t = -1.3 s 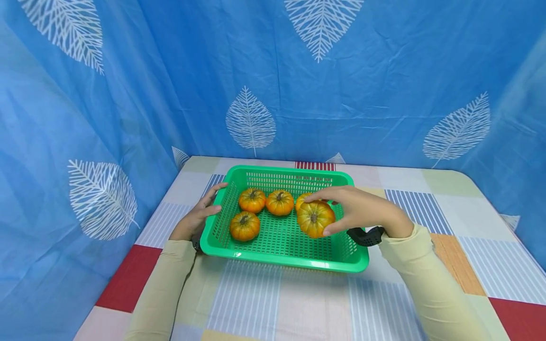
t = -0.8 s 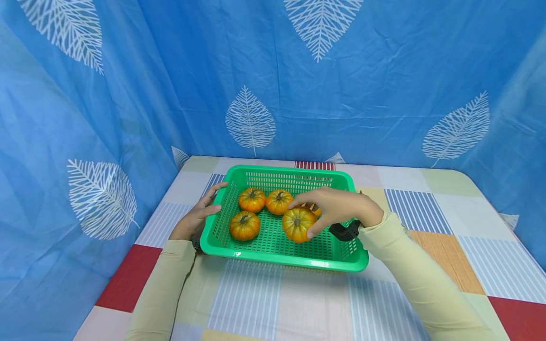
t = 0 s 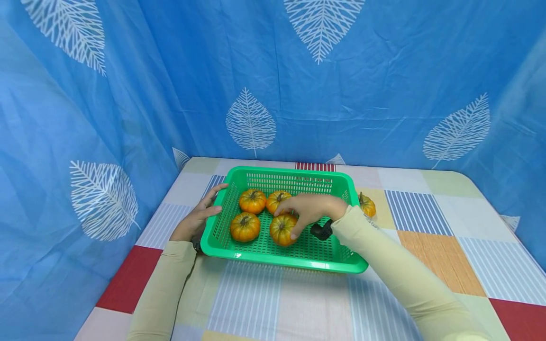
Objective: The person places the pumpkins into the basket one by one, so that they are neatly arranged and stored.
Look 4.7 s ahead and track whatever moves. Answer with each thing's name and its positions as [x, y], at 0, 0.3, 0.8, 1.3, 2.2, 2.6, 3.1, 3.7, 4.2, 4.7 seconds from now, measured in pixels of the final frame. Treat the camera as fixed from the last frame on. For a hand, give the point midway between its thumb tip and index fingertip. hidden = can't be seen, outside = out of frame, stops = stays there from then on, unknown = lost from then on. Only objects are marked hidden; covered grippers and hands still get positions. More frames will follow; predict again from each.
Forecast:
right hand: [284, 228] [282, 229] [279, 231] [276, 227] [281, 217] [282, 208] [294, 200] [325, 183] [352, 177] [370, 182]

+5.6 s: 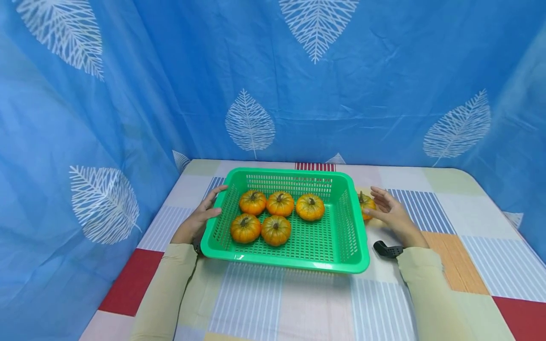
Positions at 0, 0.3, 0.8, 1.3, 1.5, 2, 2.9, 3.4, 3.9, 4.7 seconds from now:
small orange pumpkin: [366, 207] [366, 208] [367, 208] [367, 204] [367, 203] [369, 199] [371, 188] [367, 188] [362, 189] [344, 202]
right hand: [371, 198] [367, 204] [368, 206] [370, 203] [372, 202] [376, 197] [379, 189] [377, 187] [372, 189] [354, 202]

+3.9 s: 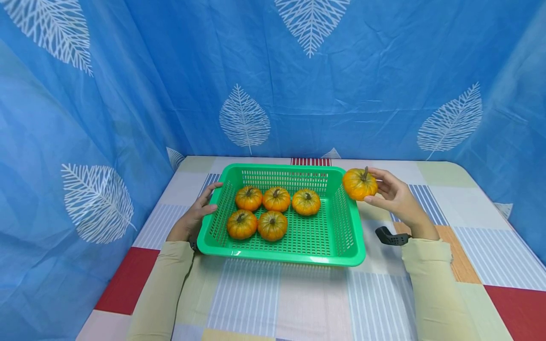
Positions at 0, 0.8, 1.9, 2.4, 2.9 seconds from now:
small orange pumpkin: [360, 184] [342, 196] [318, 223] [315, 227] [310, 228]
right hand: [368, 184] [351, 197] [322, 222] [317, 228] [314, 229]

